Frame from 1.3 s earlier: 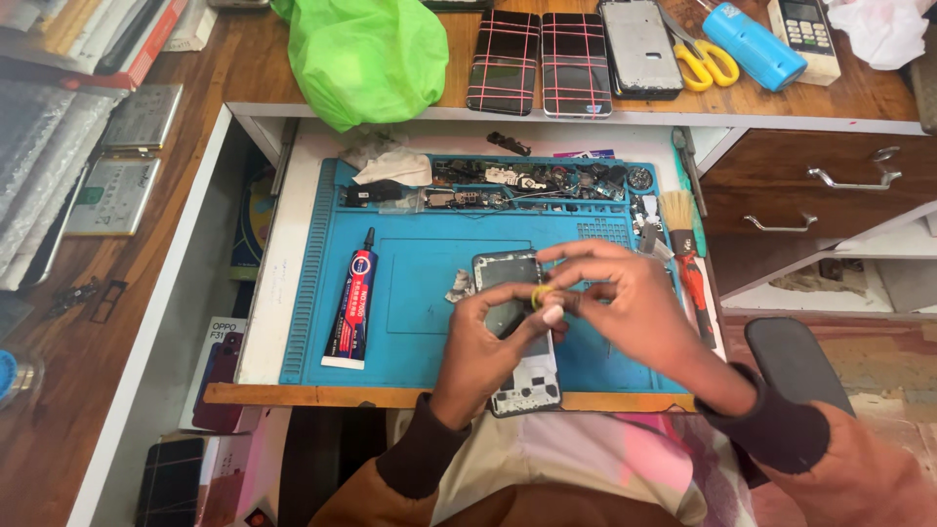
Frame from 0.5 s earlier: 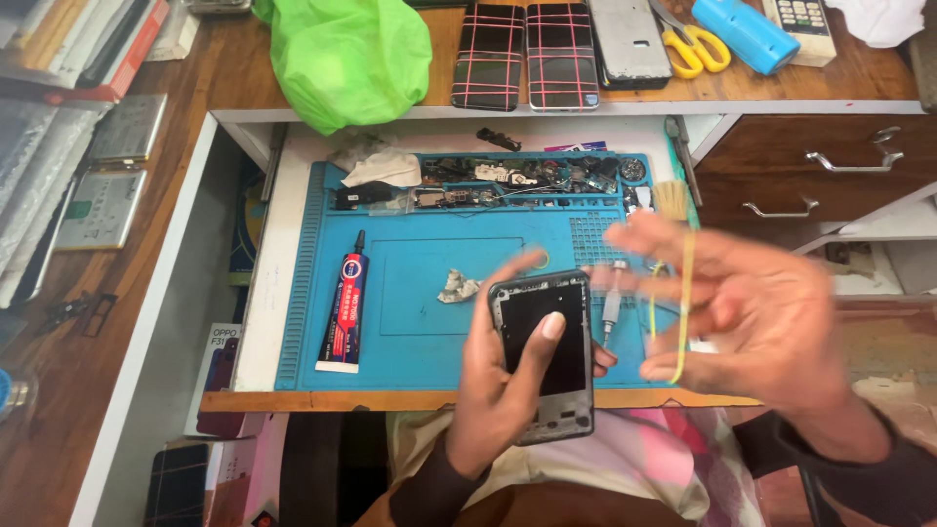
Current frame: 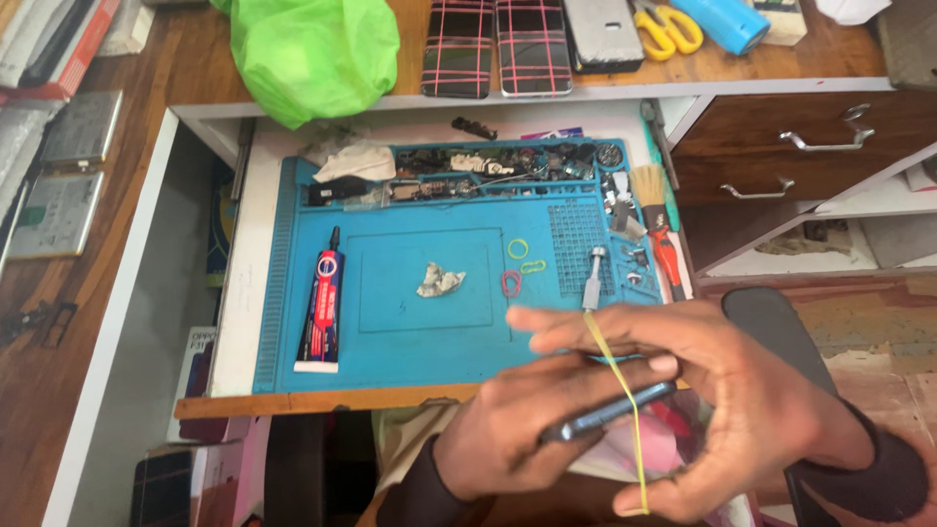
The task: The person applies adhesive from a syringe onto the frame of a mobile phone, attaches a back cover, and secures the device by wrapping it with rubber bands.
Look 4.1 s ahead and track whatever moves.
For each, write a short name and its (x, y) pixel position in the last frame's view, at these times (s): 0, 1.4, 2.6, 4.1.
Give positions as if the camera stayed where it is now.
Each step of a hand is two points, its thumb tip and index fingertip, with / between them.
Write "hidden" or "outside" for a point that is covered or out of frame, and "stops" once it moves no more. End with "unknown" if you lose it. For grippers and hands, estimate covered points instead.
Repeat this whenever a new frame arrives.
blue-backed phone with exposed frame: (608, 411) (458, 345) (443, 298) hidden
yellow-green rubber band: (627, 403) (454, 348) (428, 272) hidden
yellow-green rubber band: (533, 266) hidden (530, 324) (623, 400)
left hand: (606, 423)/(642, 369) (406, 277)/(452, 295) (487, 301)/(484, 318) (586, 423)/(624, 372)
right hand: (634, 500)/(549, 337) (545, 299)/(532, 277) (601, 313)/(574, 304) (619, 437)/(552, 341)

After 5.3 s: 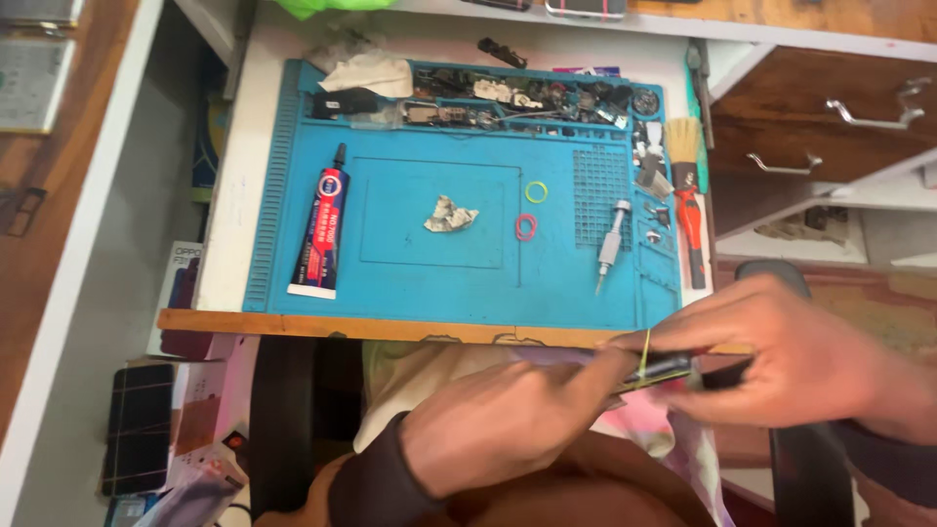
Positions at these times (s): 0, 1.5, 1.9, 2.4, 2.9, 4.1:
blue-backed phone with exposed frame: (644, 372) (483, 253) (432, 225) (543, 260) (594, 324) (578, 368)
yellow-green rubber band: hidden (472, 231) (417, 197) (534, 263) hidden (581, 322)
yellow-green rubber band: (644, 360) (471, 224) (412, 193) (522, 224) hidden (562, 434)
yellow-green rubber band: (536, 192) (555, 264) (637, 249) (629, 315) (623, 297) (669, 330)
left hand: (594, 405)/(622, 353) (543, 265)/(540, 255) (491, 248)/(486, 248) (577, 285)/(505, 230) (565, 325)/(714, 296) (562, 354)/(557, 294)
right hand: (672, 403)/(616, 343) (580, 271)/(560, 265) (669, 296)/(626, 223) (609, 370)/(597, 241) (635, 354)/(606, 264) (722, 313)/(755, 207)

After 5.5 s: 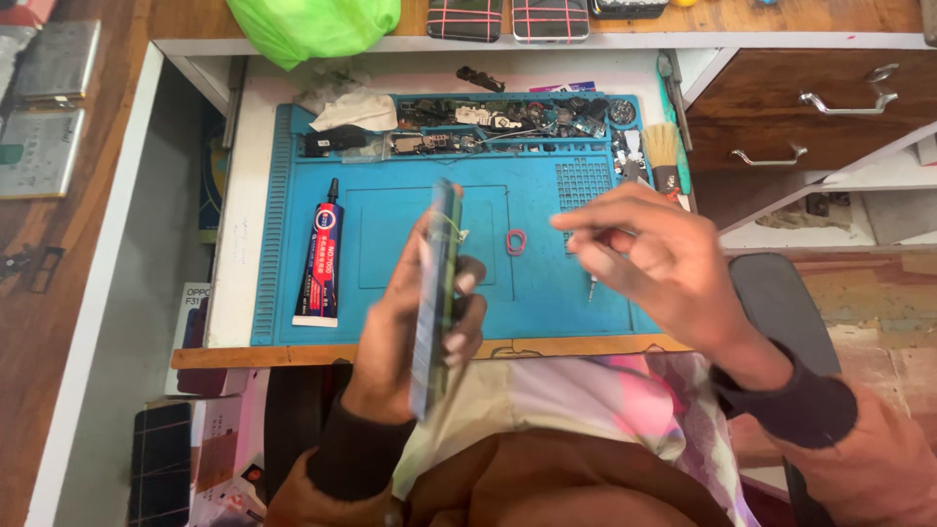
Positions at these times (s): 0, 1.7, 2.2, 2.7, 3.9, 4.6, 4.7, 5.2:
blue-backed phone with exposed frame: (435, 300) (427, 293) (439, 259) (437, 250) (381, 225) (477, 89) (498, 115) (456, 123)
black phone with pink bands and silver edge: (549, 19) (549, 19) (549, 19) (549, 19) hidden (550, 136) (552, 130) (550, 108)
yellow-green rubber band: hidden (429, 299) (444, 263) (442, 254) (377, 224) (463, 96) (495, 118) (454, 124)
yellow-green rubber band: (444, 227) (426, 240) (447, 209) (441, 201) (367, 192) (480, 1) (482, 39) (428, 55)
yellow-green rubber band: hidden (427, 337) (434, 302) (437, 294) hidden (472, 149) (523, 166) (492, 171)
left hand: (427, 257)/(450, 196) (381, 236)/(450, 207) (407, 200)/(473, 187) (403, 196)/(469, 175) (327, 190)/(395, 164) (464, 119)/(455, 110) (472, 154)/(468, 140) (444, 163)/(419, 193)

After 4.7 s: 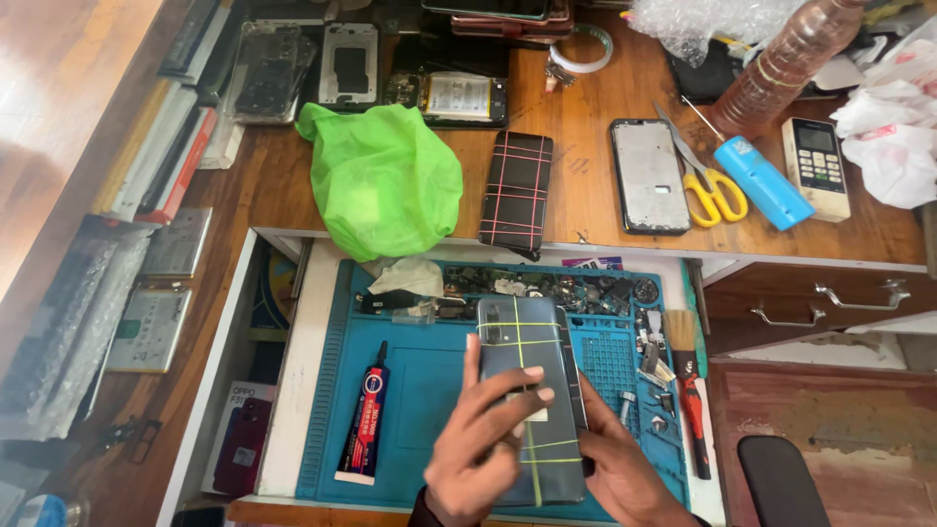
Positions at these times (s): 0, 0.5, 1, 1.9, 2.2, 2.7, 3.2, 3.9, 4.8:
blue-backed phone with exposed frame: (530, 400) (496, 402) (566, 401) (551, 411) (505, 402) (557, 398) (529, 400) hidden hidden
black phone with pink bands and silver edge: (572, 384) (577, 365) (573, 388) (579, 346) (604, 386) (574, 400) (519, 381) (588, 276) (630, 44)
yellow-green rubber band: (527, 403) (495, 402) (568, 400) hidden hidden hidden hidden hidden hidden
yellow-green rubber band: (520, 334) (478, 344) (558, 346) hidden hidden (552, 349) hidden hidden hidden
yellow-green rubber band: (548, 452) (523, 450) (577, 459) hidden hidden (564, 454) hidden hidden hidden
left hand: (507, 428)/(506, 426) (485, 431)/(465, 466) (564, 476)/(568, 435) (588, 444)/(524, 342) (521, 411)/(488, 336) (569, 405)/(530, 333) (532, 383)/(548, 352) (507, 375)/(494, 317) (494, 391)/(497, 372)
right hand: (563, 428)/(561, 369) (587, 383)/(581, 349) (586, 383)/(565, 361) (632, 380)/(578, 352) (595, 388)/(585, 357) (590, 396)/(554, 367) (545, 394)/(551, 330) (593, 341)/(599, 244) (601, 68)/(655, 56)

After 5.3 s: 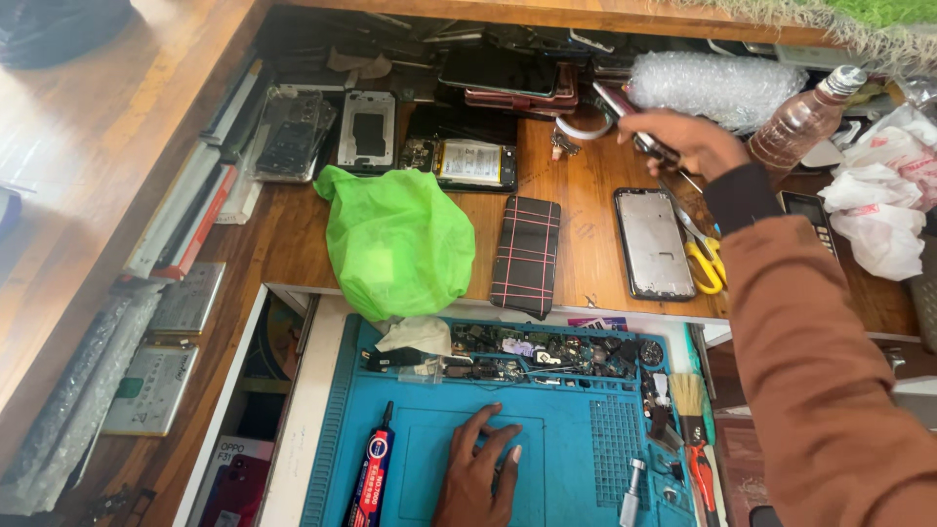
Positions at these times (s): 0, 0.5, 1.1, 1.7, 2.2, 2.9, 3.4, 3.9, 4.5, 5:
black phone with pink bands and silver edge: (632, 120) (624, 113) (627, 102) (621, 118) (631, 137) (649, 109) (664, 114) (656, 129) (643, 122) (633, 119)
pink and yellow toothbrush: hidden hidden hidden (611, 164) (594, 161) (588, 144) (596, 149) (594, 154) (622, 218) (622, 218)
right hand: (618, 128)/(622, 137) (610, 125)/(617, 133) (625, 121)/(637, 94) (613, 153)/(653, 138) (625, 157)/(636, 151) (613, 138)/(680, 100) (650, 133)/(671, 128) (653, 157)/(690, 133) (629, 135)/(665, 144) (609, 137)/(647, 130)

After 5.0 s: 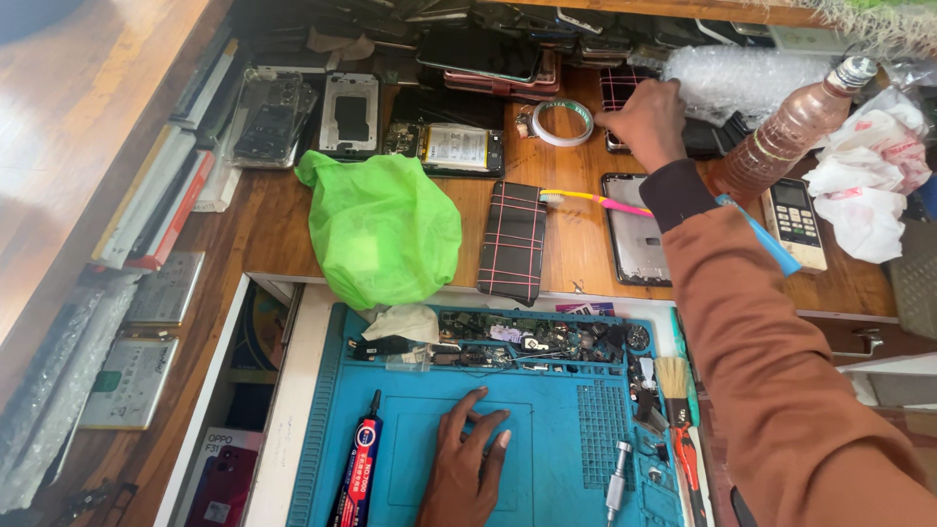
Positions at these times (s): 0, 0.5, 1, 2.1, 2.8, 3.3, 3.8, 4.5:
pink and yellow toothbrush: (608, 202) (608, 202) (613, 204) (486, 410) (714, 383) (695, 361) (706, 329) hidden
left hand: (505, 437)/(505, 417) (504, 438)/(506, 417) (500, 437)/(504, 415) (463, 448)/(465, 433) (533, 418)/(538, 399) (514, 411)/(525, 399) (520, 415)/(529, 401) (526, 416)/(532, 404)
right hand: (596, 119)/(635, 112) (622, 92)/(661, 103) (611, 197)/(617, 171) (528, 433)/(524, 404) (747, 412)/(751, 394) (708, 408)/(714, 388) (666, 311)/(693, 267) (606, 265)/(649, 212)

